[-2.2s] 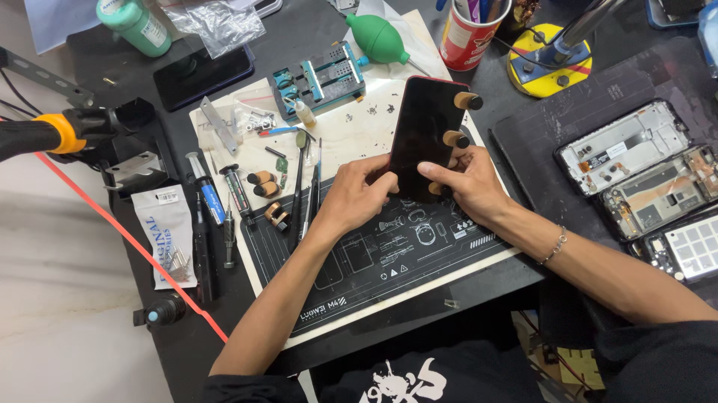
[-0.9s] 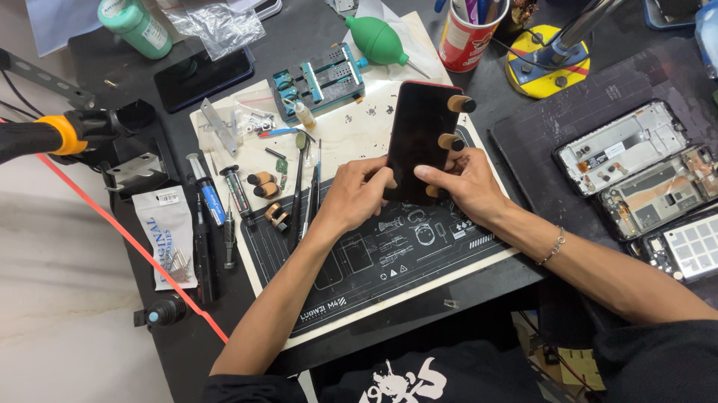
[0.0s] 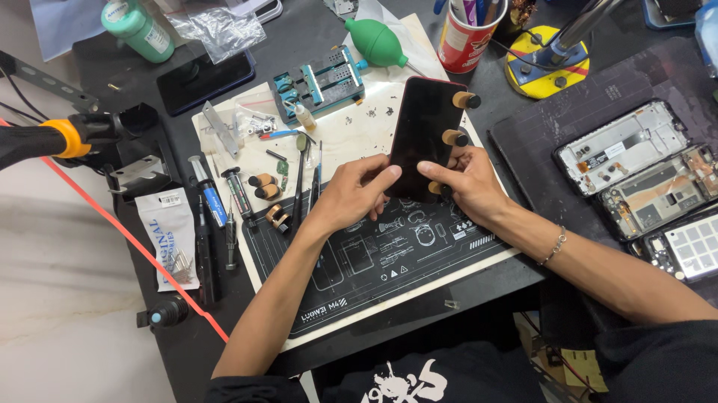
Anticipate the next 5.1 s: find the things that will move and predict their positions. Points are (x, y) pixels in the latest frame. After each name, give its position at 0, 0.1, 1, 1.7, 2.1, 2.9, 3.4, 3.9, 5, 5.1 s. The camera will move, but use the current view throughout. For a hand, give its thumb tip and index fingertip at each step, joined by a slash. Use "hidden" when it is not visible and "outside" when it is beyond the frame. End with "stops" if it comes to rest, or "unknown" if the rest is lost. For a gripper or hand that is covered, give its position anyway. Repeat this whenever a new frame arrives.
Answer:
left hand: (394, 171)/(388, 187) (398, 173)/(386, 188) (392, 200)/(394, 186) (385, 202)/(393, 186) (395, 205)/(395, 180) (386, 190)/(400, 172) (383, 186)/(403, 165) (387, 189)/(401, 169) (385, 183)/(401, 172) (388, 188)/(398, 174)

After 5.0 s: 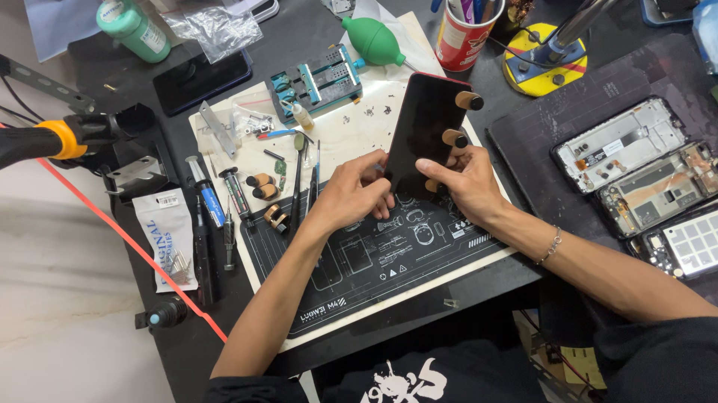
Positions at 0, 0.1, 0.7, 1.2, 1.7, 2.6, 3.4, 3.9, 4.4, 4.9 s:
left hand: (384, 184)/(400, 172) (387, 189)/(397, 174) (385, 187)/(401, 168) (382, 188)/(401, 171) (400, 192)/(397, 184) (421, 208)/(392, 172) (421, 190)/(397, 161) (420, 196)/(390, 167) (393, 162)/(401, 176) (386, 168)/(384, 183)

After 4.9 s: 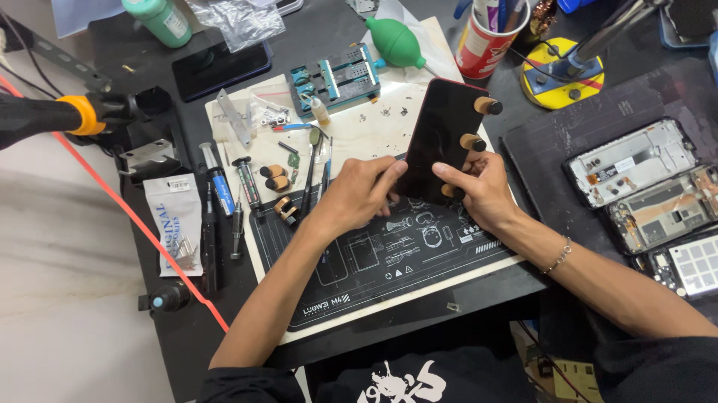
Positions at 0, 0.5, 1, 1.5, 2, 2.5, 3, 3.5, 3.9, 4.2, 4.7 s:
red-edged smartphone with clamps: (442, 142) (428, 157) (424, 160) (422, 166) (420, 172) stops
small tan screw clamp with black knob: (271, 171) (271, 171) (265, 176) (324, 135) (370, 138) (381, 150) (385, 149) (391, 149) stops
left hand: (403, 167)/(400, 183) (268, 160)/(270, 153) (272, 175)/(260, 169) (323, 139)/(318, 129) (375, 149)/(367, 133) (388, 162)/(379, 138) (389, 157)/(382, 139) (395, 159)/(385, 142) (399, 163)/(388, 147) stops
right hand: (440, 168)/(446, 162) (431, 184)/(437, 185) (429, 186)/(437, 185) (427, 191)/(435, 189) (421, 199)/(426, 193) (422, 197)/(424, 190) (417, 198)/(423, 156) (430, 171)/(425, 151) (433, 150)/(425, 118) (425, 153)/(408, 128) (409, 144)/(401, 126)

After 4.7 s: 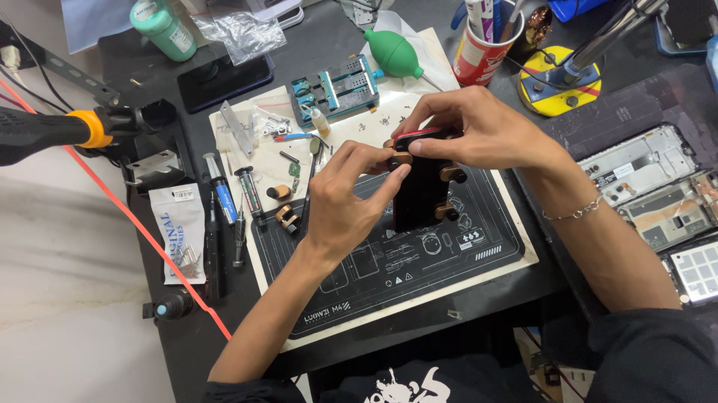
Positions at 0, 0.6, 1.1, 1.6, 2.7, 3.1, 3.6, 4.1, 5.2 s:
left hand: (404, 171)/(392, 156) (401, 172)/(392, 152) (402, 171)/(391, 151) (396, 165)/(379, 178) (395, 173)/(375, 174) (393, 173)/(376, 175) (396, 172)/(377, 175) (399, 175)/(371, 165) (390, 168)/(368, 175)

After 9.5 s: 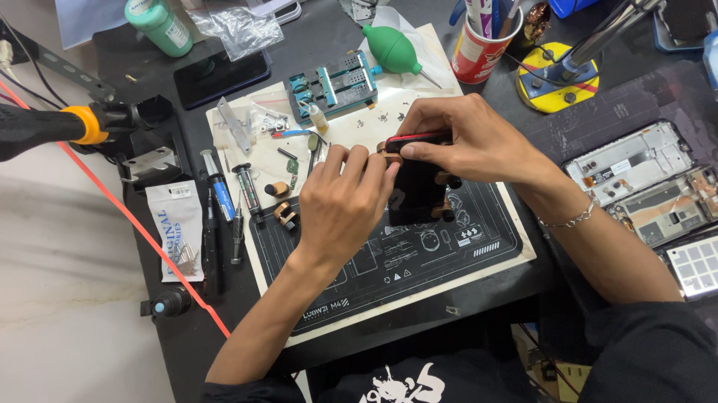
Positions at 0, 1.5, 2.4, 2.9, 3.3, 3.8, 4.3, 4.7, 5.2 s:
left hand: (396, 166)/(375, 169) (391, 167)/(371, 173) (392, 171)/(372, 171) (382, 177)/(379, 167) (394, 164)/(371, 172) stops

